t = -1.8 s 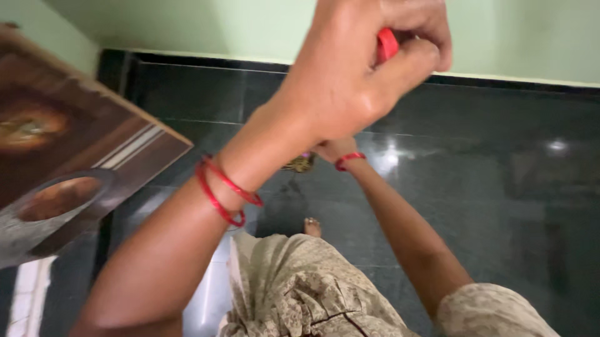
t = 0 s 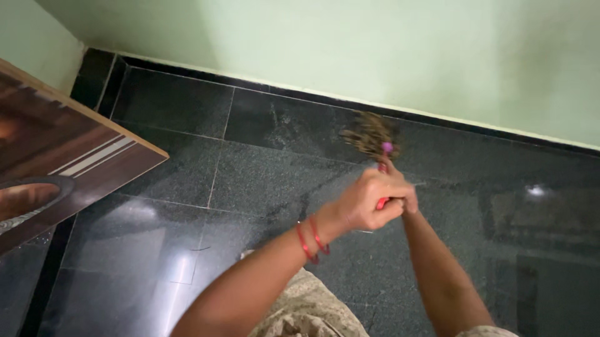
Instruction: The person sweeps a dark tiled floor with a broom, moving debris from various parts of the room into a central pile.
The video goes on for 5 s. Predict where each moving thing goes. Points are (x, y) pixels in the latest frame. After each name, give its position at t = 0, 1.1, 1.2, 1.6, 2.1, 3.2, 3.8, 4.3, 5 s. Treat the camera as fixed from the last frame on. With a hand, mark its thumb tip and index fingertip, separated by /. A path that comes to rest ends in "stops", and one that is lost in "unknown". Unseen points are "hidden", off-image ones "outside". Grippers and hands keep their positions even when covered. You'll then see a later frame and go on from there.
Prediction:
red-handled string mop: (383, 168) (181, 139) (181, 133) (204, 169) (135, 262) outside outside outside outside
left hand: (399, 197)/(408, 205) (267, 130)/(264, 132) (252, 121)/(252, 122) (114, 169)/(150, 167) outside outside outside unknown
right hand: (390, 172)/(389, 168) (198, 148)/(185, 138) (198, 145)/(187, 135) (226, 166)/(224, 147) (177, 211)/(182, 204) (159, 315)/(165, 306) outside/(358, 336) outside/(155, 332) outside

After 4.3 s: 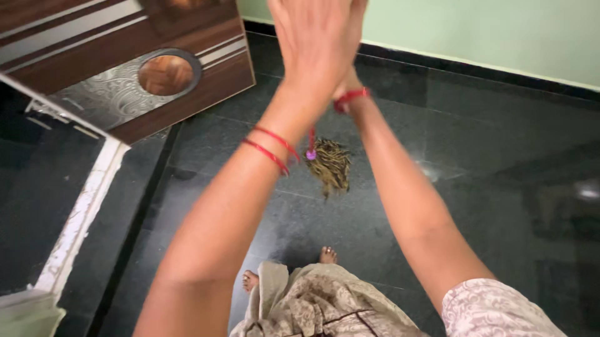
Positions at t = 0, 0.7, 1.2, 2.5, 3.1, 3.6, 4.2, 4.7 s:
red-handled string mop: (319, 103) (301, 77) (309, 86) (309, 83) (235, 148) (123, 165) (306, 194) (409, 272)
right hand: (309, 74)/(314, 63) (289, 17)/(293, 32) (305, 21)/(307, 35) (310, 42)/(306, 40) (235, 143)/(234, 131) (120, 186)/(121, 178) (310, 188)/(317, 186) (399, 253)/(407, 241)

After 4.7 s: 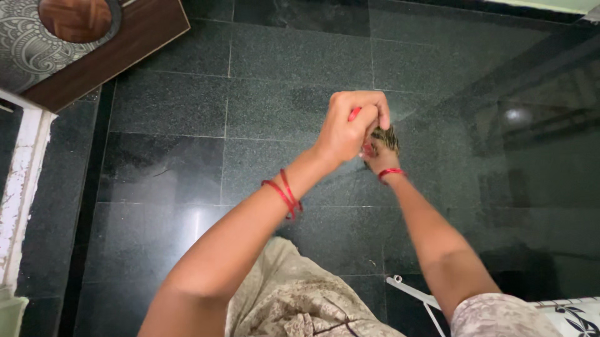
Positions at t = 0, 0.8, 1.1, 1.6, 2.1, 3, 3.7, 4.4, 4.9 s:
red-handled string mop: (368, 148) (21, 230) (57, 198) (319, 189) (352, 248) outside (353, 336) outside outside
left hand: (379, 117)/(385, 129) outside outside (383, 275)/(358, 259) outside outside outside outside outside
right hand: (361, 154)/(366, 143) (68, 208)/(75, 188) (110, 184)/(112, 162) (320, 181)/(327, 166) (390, 220)/(390, 218) (43, 295)/(38, 270) (347, 288)/(355, 279) (196, 307)/(207, 293) outside

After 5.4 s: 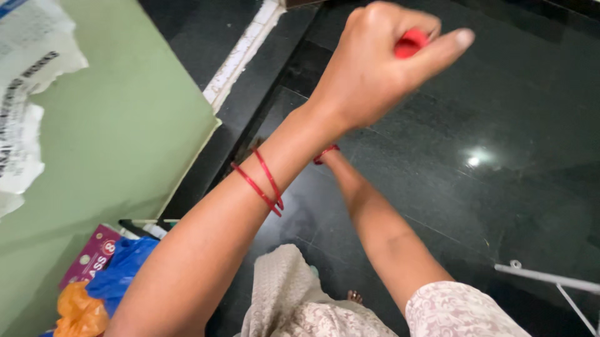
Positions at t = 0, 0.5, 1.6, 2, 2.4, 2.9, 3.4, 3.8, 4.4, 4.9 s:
red-handled string mop: (323, 122) (515, 203) (323, 207) (325, 235) (466, 308) outside outside outside outside outside
left hand: (461, 41)/(399, 63) outside (472, 298)/(422, 272) (458, 332)/(400, 309) outside outside outside outside outside outside
right hand: (295, 144)/(299, 137) (464, 207)/(468, 205) (296, 201)/(301, 187) (284, 225)/(284, 204) (406, 259)/(414, 242) outside (374, 304)/(379, 295) (278, 323)/(279, 304) outside outside

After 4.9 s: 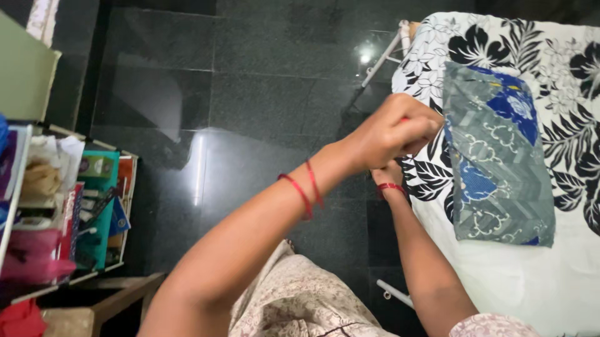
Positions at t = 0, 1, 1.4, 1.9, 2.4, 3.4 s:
red-handled string mop: (389, 154) (75, 236) (128, 202) (352, 273) (369, 313) outside
left hand: (436, 133)/(408, 143) outside outside (350, 324)/(339, 332) outside outside
right hand: (370, 161)/(377, 159) (103, 256)/(105, 244) (151, 185)/(157, 175) (344, 243)/(353, 238) (350, 262)/(361, 263) outside

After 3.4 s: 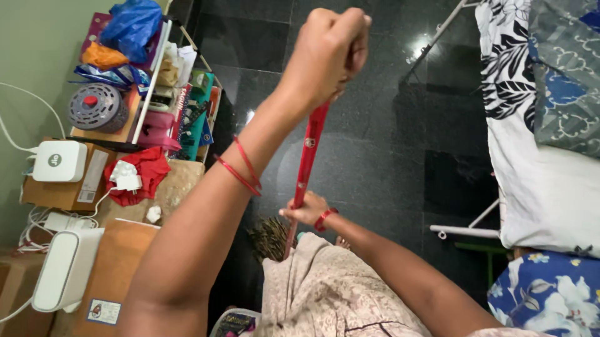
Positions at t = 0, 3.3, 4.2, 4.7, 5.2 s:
red-handled string mop: (304, 178) (396, 135) (402, 101) (459, 129) (441, 122)
left hand: (364, 11)/(352, 62) (526, 37)/(520, 42) (464, 68)/(443, 99) (469, 45)/(467, 67) (440, 121)/(442, 128)
right hand: (280, 209)/(290, 214) (366, 128)/(369, 132) (376, 115)/(377, 112) (445, 155)/(450, 159) (433, 124)/(442, 114)

